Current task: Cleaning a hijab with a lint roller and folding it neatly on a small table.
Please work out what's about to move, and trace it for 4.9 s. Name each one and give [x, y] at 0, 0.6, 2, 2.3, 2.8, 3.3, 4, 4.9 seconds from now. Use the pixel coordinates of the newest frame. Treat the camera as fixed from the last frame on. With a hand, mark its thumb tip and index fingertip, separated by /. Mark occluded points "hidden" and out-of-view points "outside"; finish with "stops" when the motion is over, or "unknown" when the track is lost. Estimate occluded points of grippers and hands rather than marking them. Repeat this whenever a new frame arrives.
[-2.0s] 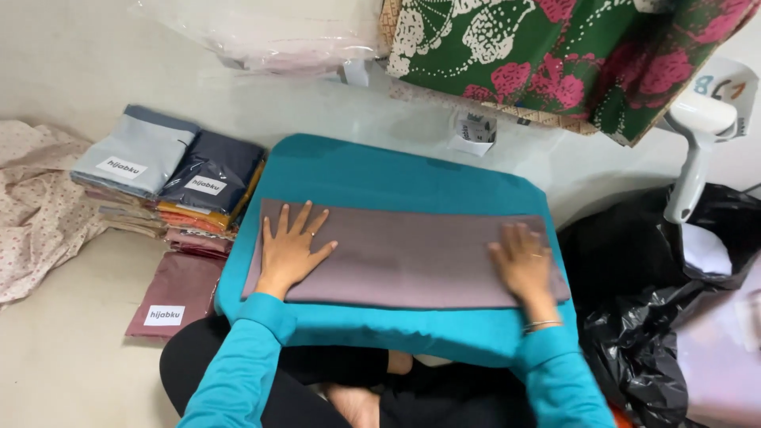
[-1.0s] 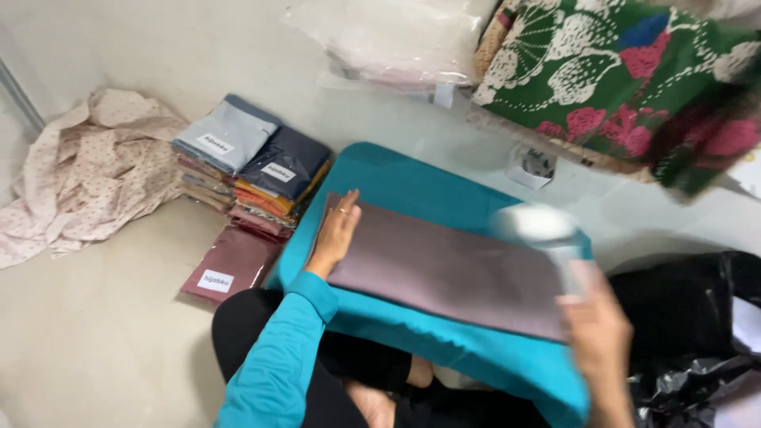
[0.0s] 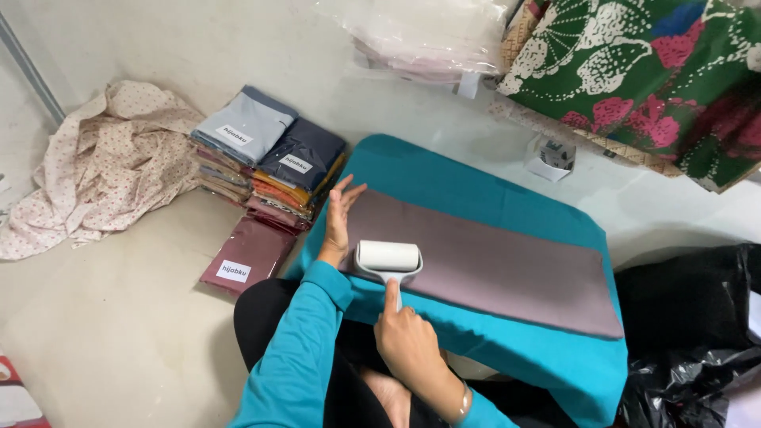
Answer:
mauve hijab: [476, 262] [476, 262] [476, 262] [476, 262] [476, 262] [476, 262] [449, 257] [492, 196]
lint roller with grey handle: [390, 270] [406, 276] [529, 313] [563, 263] [577, 326] [588, 257] [570, 226] [570, 226]
left hand: [331, 194]/[354, 176] [379, 203]/[387, 195] [402, 232]/[392, 199] [399, 229]/[391, 199] [393, 227]/[386, 199] [393, 227]/[386, 200] [355, 202]/[358, 187] [333, 137]/[350, 127]
right hand: [387, 318]/[399, 279] [403, 323]/[416, 281] [531, 358]/[545, 319] [556, 295]/[569, 272] [573, 368]/[584, 335] [580, 287]/[592, 267] [554, 253]/[543, 227] [671, 229]/[679, 221]

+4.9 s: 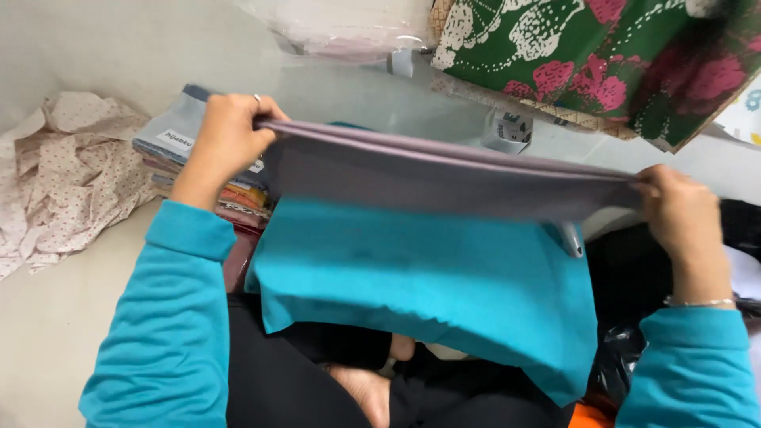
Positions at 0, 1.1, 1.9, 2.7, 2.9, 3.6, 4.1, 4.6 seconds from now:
mauve hijab: [446, 178] [432, 237] stops
lint roller with grey handle: [568, 237] [551, 202] [547, 219] [555, 226] [508, 212] [503, 246] [428, 207] [445, 282]
left hand: [270, 135]/[286, 122] [338, 237]/[327, 208] [344, 233]/[334, 202] [339, 233]/[334, 204] [339, 231]/[334, 203] [338, 233]/[333, 204] [337, 230]/[329, 205] [328, 220]/[314, 196]
right hand: [640, 190]/[647, 182] [559, 217]/[571, 205] [554, 242]/[549, 223] [554, 238]/[557, 227] [520, 229]/[524, 219] [504, 271]/[508, 253] [437, 229]/[435, 211] [454, 315]/[453, 279]

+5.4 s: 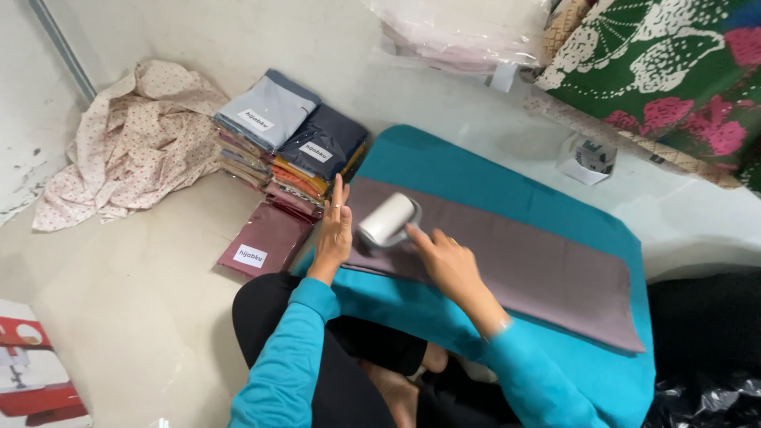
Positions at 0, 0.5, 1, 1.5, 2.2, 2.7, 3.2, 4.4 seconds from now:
lint roller with grey handle: [397, 228] [400, 247] [411, 233] [405, 228] [382, 238] [429, 211] [456, 274] [590, 279]
left hand: [344, 207]/[338, 174] [346, 208]/[328, 174] [364, 214]/[340, 178] [353, 210]/[337, 174] [349, 214]/[338, 174] [379, 225]/[373, 198] [394, 251]/[372, 202] [392, 261]/[374, 202]
right hand: [416, 248]/[410, 233] [417, 271]/[412, 252] [418, 256]/[420, 237] [413, 252]/[413, 232] [396, 262]/[392, 242] [432, 230]/[437, 218] [465, 297]/[472, 271] [580, 303]/[589, 290]

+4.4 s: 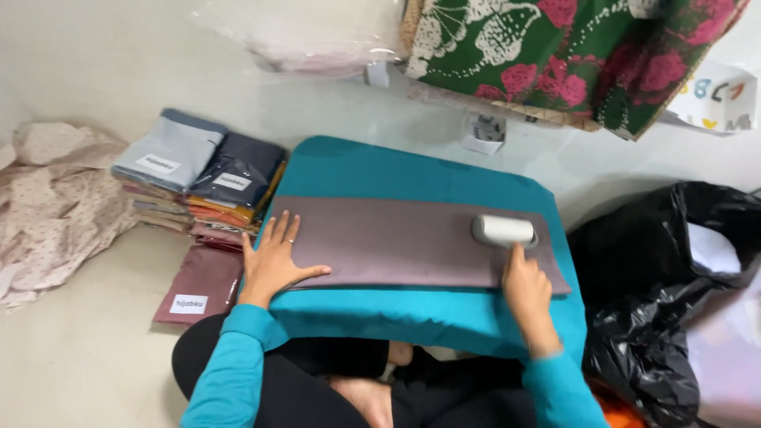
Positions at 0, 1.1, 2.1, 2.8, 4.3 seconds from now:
mauve hijab: [414, 244] [414, 244] [432, 223] [413, 273] [406, 263]
lint roller with grey handle: [508, 239] [515, 196] stops
left hand: [329, 272]/[298, 219] [321, 274]/[296, 225] [249, 198]/[255, 194] [375, 251]/[374, 240] [468, 268]/[469, 242]
right hand: [511, 262]/[516, 248] [500, 241]/[502, 220] [607, 227]/[599, 207] [484, 249]/[490, 243] [535, 263]/[537, 260]

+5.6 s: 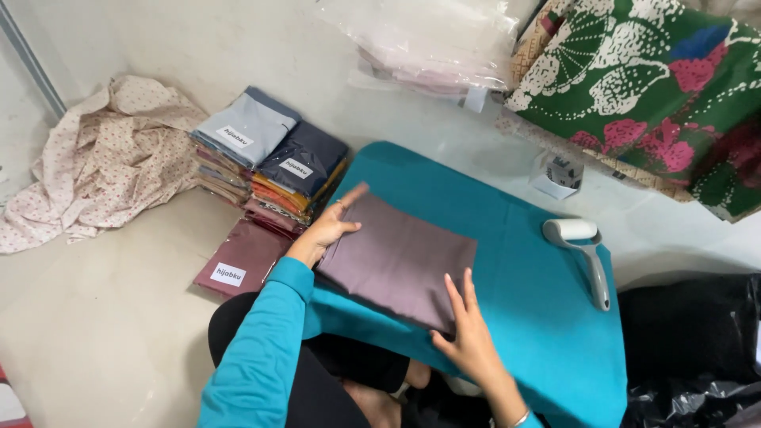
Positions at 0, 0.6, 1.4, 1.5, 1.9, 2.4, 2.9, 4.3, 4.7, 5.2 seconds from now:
mauve hijab: [398, 262] [407, 263] [407, 269] [408, 268] [404, 262] [408, 263] [478, 233] [454, 269] stops
lint roller with grey handle: [584, 248] [584, 248] [584, 248] [584, 248] [584, 248] [584, 248] [584, 248] [587, 243] [477, 278] [439, 265]
left hand: [353, 231]/[362, 187] [358, 244]/[365, 202] [359, 247]/[336, 222] [358, 246]/[335, 228] [349, 242]/[332, 235] [346, 272]/[355, 249] [405, 215]/[408, 187] [439, 257]/[433, 226] [389, 232]/[386, 210] [386, 227]/[385, 203]
right hand: [434, 340]/[446, 278] [476, 332]/[469, 304] [464, 255]/[478, 252] [465, 267]/[473, 269] [462, 302]/[482, 284] [473, 333]/[478, 297] [584, 265]/[576, 242] [597, 274]/[611, 263] [519, 314]/[517, 280] [456, 309]/[458, 276]

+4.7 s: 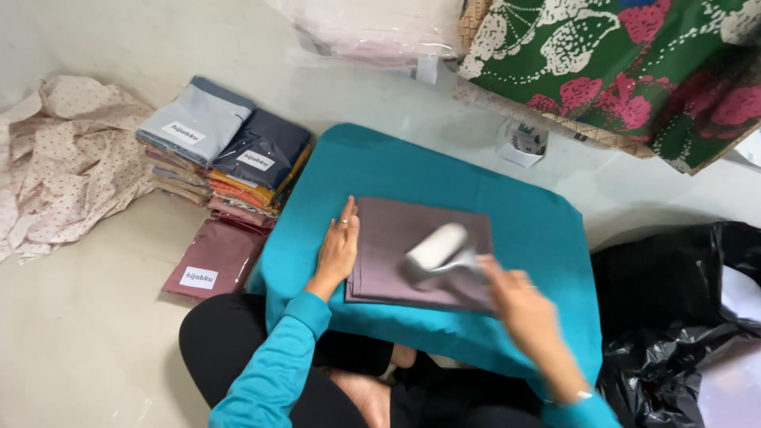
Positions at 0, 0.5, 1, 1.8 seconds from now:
lint roller with grey handle: [449, 257] [410, 249] [472, 221] [480, 226]
left hand: [356, 220]/[353, 197] [352, 215]/[351, 190] [414, 248]/[405, 218] [411, 250]/[398, 216]
right hand: [495, 288]/[490, 254] [432, 290]/[431, 257] [477, 257]/[486, 235] [480, 261]/[490, 238]

